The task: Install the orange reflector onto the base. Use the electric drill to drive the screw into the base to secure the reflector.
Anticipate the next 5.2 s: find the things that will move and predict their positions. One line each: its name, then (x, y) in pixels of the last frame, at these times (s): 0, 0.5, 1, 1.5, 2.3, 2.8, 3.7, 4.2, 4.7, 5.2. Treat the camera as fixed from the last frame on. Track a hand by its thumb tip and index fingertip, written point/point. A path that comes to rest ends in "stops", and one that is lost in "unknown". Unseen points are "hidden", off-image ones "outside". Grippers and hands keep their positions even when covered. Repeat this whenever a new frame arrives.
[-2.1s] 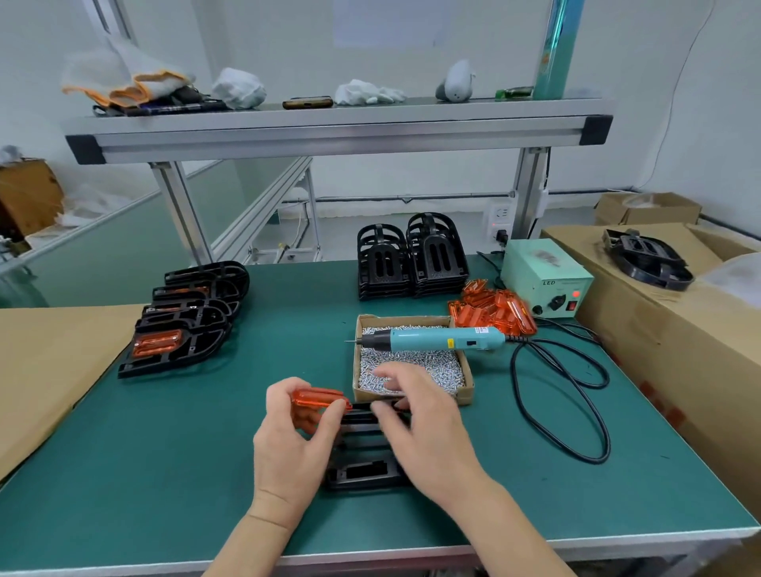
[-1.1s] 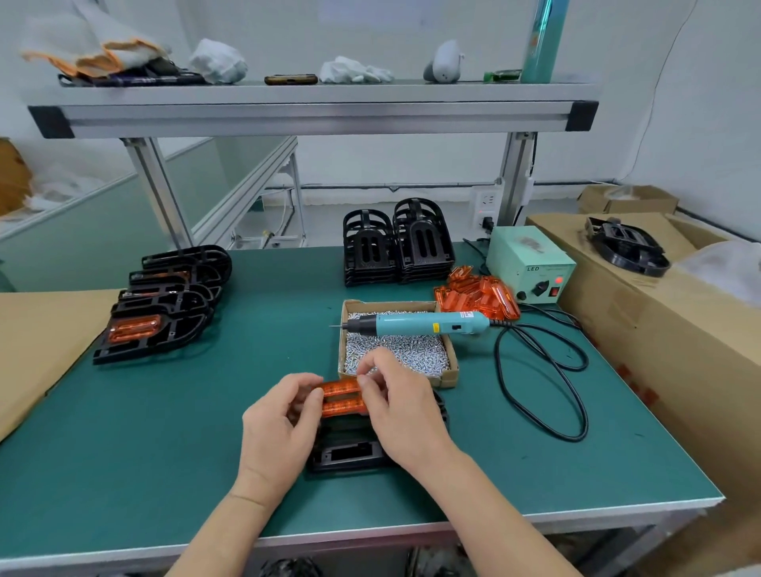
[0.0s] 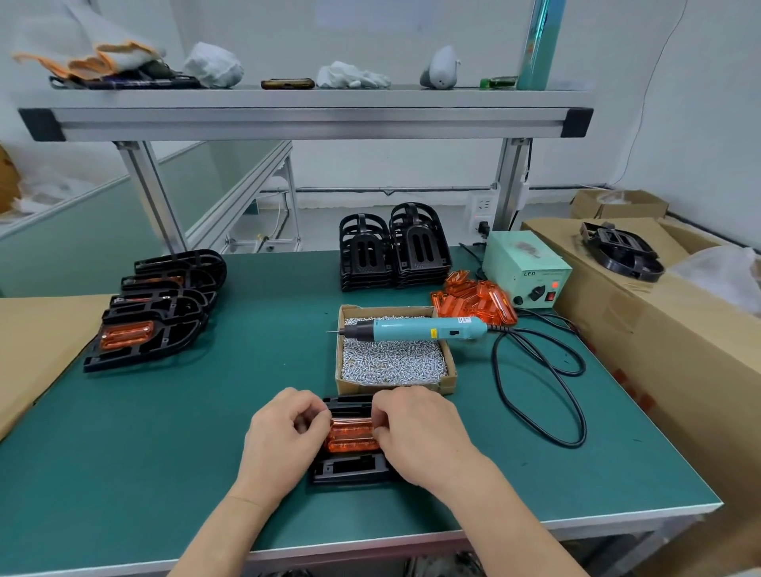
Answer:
teal electric drill: (414, 328) (414, 328) (414, 328) (413, 325) (439, 330) (440, 331) (431, 326) (435, 322) (441, 326) (443, 328)
left hand: (323, 417)/(325, 426) (340, 420)/(331, 423) (345, 424)/(333, 419) (345, 424)/(332, 419) (344, 419)/(333, 420) (346, 342)/(349, 329) (368, 350)/(370, 358) (359, 351)/(361, 363) (355, 370)/(350, 367) (353, 372)/(353, 373)
right hand: (377, 416)/(374, 412) (378, 414)/(374, 410) (425, 341)/(426, 337) (417, 312)/(417, 325) (433, 290)/(433, 307) (439, 291)/(438, 304) (424, 290)/(427, 301) (429, 286)/(433, 297) (438, 291)/(442, 301) (441, 293)/(444, 301)

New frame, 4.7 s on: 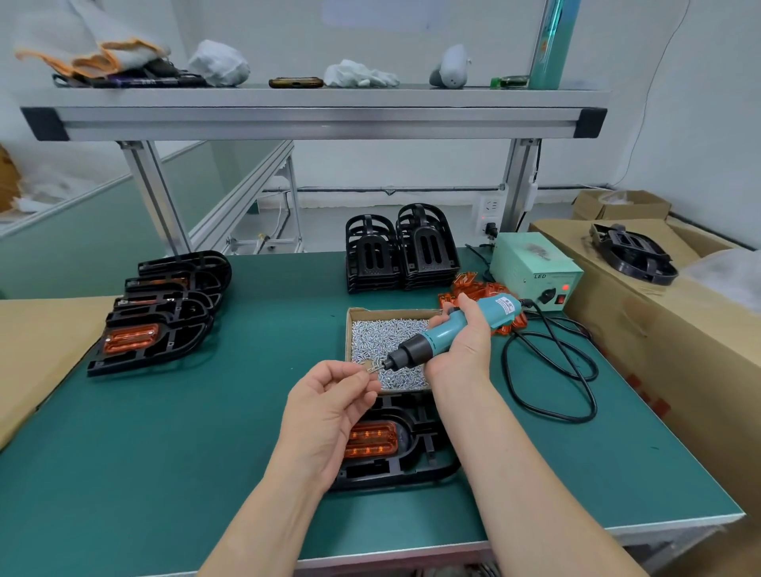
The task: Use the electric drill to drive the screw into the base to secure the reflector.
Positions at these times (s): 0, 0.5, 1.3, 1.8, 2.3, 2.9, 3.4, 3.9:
teal electric drill: (453, 331) (455, 333) (451, 334) (471, 311) (445, 313) (435, 318) (428, 317) (469, 308)
small silver screw: (372, 372) (373, 376) (373, 386) (386, 411) hidden hidden hidden hidden
left hand: (367, 377)/(362, 373) (364, 378)/(365, 379) (367, 389)/(375, 385) (357, 430)/(362, 423) (362, 436)/(366, 424) stops
right hand: (449, 294)/(454, 305) (452, 297)/(456, 305) (442, 301)/(445, 310) (446, 284)/(453, 293) (411, 291)/(422, 301) (397, 303)/(406, 311) (395, 306)/(402, 314) (442, 271)/(442, 283)

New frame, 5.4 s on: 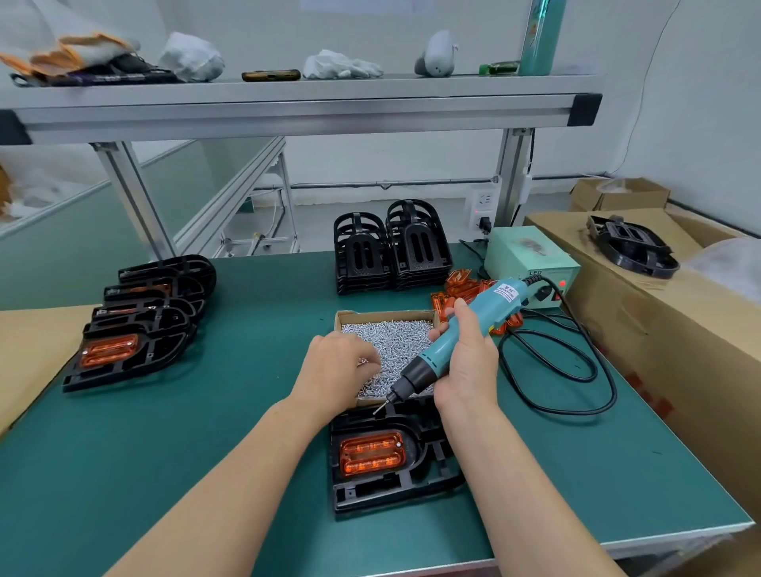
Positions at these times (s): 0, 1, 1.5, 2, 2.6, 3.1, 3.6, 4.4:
teal electric drill: (459, 338) (460, 338) (456, 341) (454, 344) (450, 355) (450, 356) (445, 353) (427, 335)
small silver screw: hidden (370, 409) (367, 415) (360, 417) (363, 422) (358, 423) (356, 424) (342, 440)
left hand: (377, 357)/(378, 364) (373, 425)/(373, 406) (364, 424)/(364, 426) (359, 420)/(360, 429) (360, 426)/(365, 421) (361, 430)/(367, 401) (359, 429)/(362, 400) (366, 506)/(337, 403)
right hand: (449, 299)/(449, 310) (452, 302)/(450, 313) (448, 305)/(446, 316) (447, 310)/(443, 319) (446, 322)/(439, 330) (443, 326)/(439, 333) (433, 324)/(434, 330) (409, 298)/(416, 312)

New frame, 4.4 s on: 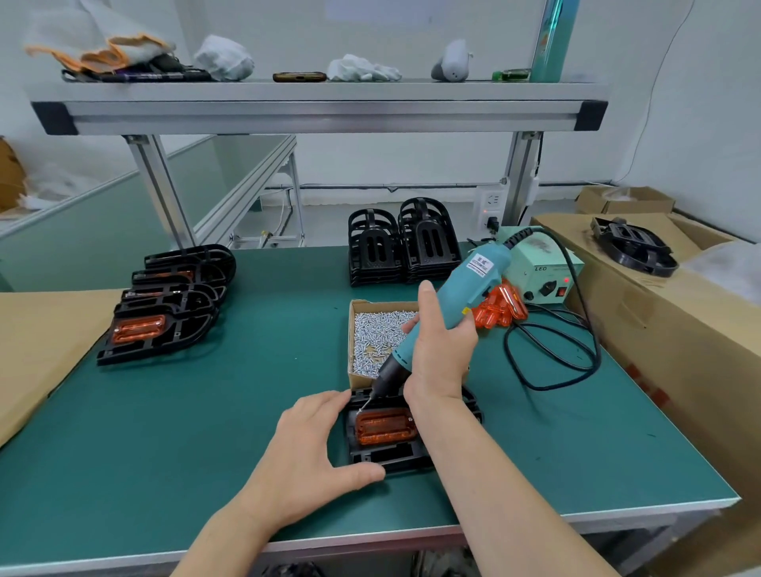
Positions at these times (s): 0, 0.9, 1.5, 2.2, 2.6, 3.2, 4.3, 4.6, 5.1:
teal electric drill: (440, 319) (411, 305) (392, 303) (381, 306) (418, 291) (430, 320) (424, 331) stops
right hand: (424, 284)/(430, 297) (380, 286)/(391, 296) (360, 291)/(370, 306) (346, 299)/(362, 315) (387, 268)/(396, 282) (443, 297)/(432, 308) (421, 328)/(426, 330) (425, 335)/(426, 329) (438, 358)/(437, 366)

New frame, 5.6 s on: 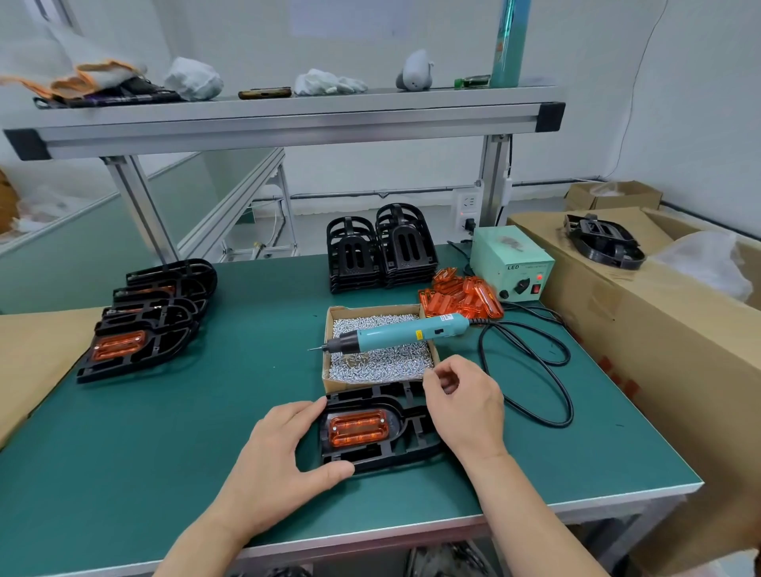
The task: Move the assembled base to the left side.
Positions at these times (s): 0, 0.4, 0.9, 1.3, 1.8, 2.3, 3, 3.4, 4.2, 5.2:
orange reflector: (358, 428) (357, 429) (347, 374) (346, 361) (296, 346) (143, 351) (104, 359) (101, 366) (107, 370) (110, 370)
black plastic base: (385, 428) (385, 428) (373, 379) (369, 366) (320, 351) (168, 345) (131, 353) (122, 362) (133, 365) (134, 369)
left hand: (349, 464)/(327, 390) (350, 469)/(331, 392) (320, 412)/(289, 385) (354, 390)/(358, 417) (304, 373)/(310, 384) (161, 363)/(164, 363) (122, 386)/(118, 377) (99, 392)/(75, 404) (120, 380)/(96, 390) (260, 286)/(266, 299)
right hand: (429, 369)/(432, 382) (431, 383)/(429, 381) (430, 356)/(433, 351) (432, 350)/(433, 346) (419, 355)/(416, 346) (404, 366)/(398, 365) (400, 369)/(393, 365) (398, 370)/(393, 367) (394, 376)/(388, 372) (395, 374)/(386, 376)

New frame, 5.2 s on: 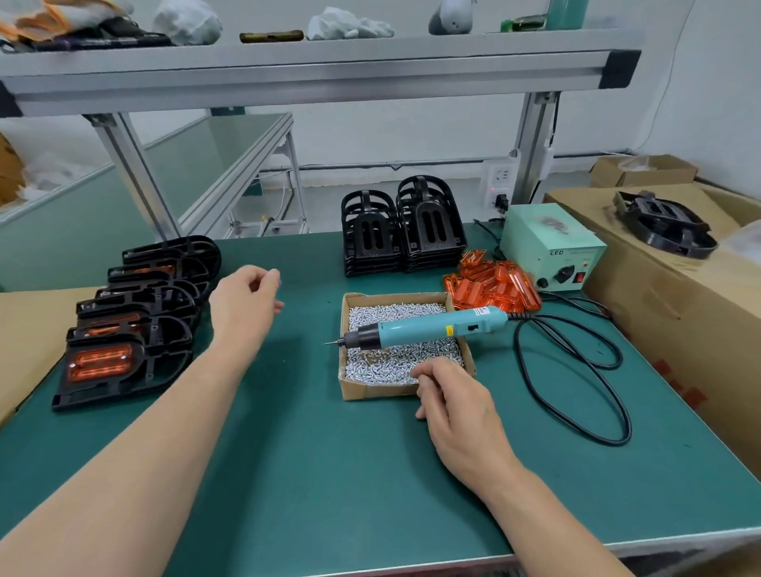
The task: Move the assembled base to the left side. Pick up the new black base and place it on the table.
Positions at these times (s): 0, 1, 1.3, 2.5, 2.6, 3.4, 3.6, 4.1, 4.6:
black plastic base: (371, 222) (373, 226) (373, 227) (355, 229) (353, 234) (369, 350) (378, 374) (412, 426) (408, 444)
left hand: (270, 271)/(276, 286) (361, 231)/(341, 244) (347, 253)/(339, 251) (315, 270)/(322, 271) (311, 275)/(319, 274) (299, 379)/(305, 359) (302, 395)/(305, 371) (354, 479)/(356, 457) (368, 430)/(361, 411)
right hand: (424, 377)/(413, 380) (400, 373)/(394, 381) (400, 373)/(396, 381) (400, 376)/(395, 385) (402, 374)/(397, 386) (432, 350)/(426, 363) (464, 328)/(439, 343) (463, 376)/(447, 372) (450, 385)/(447, 367)

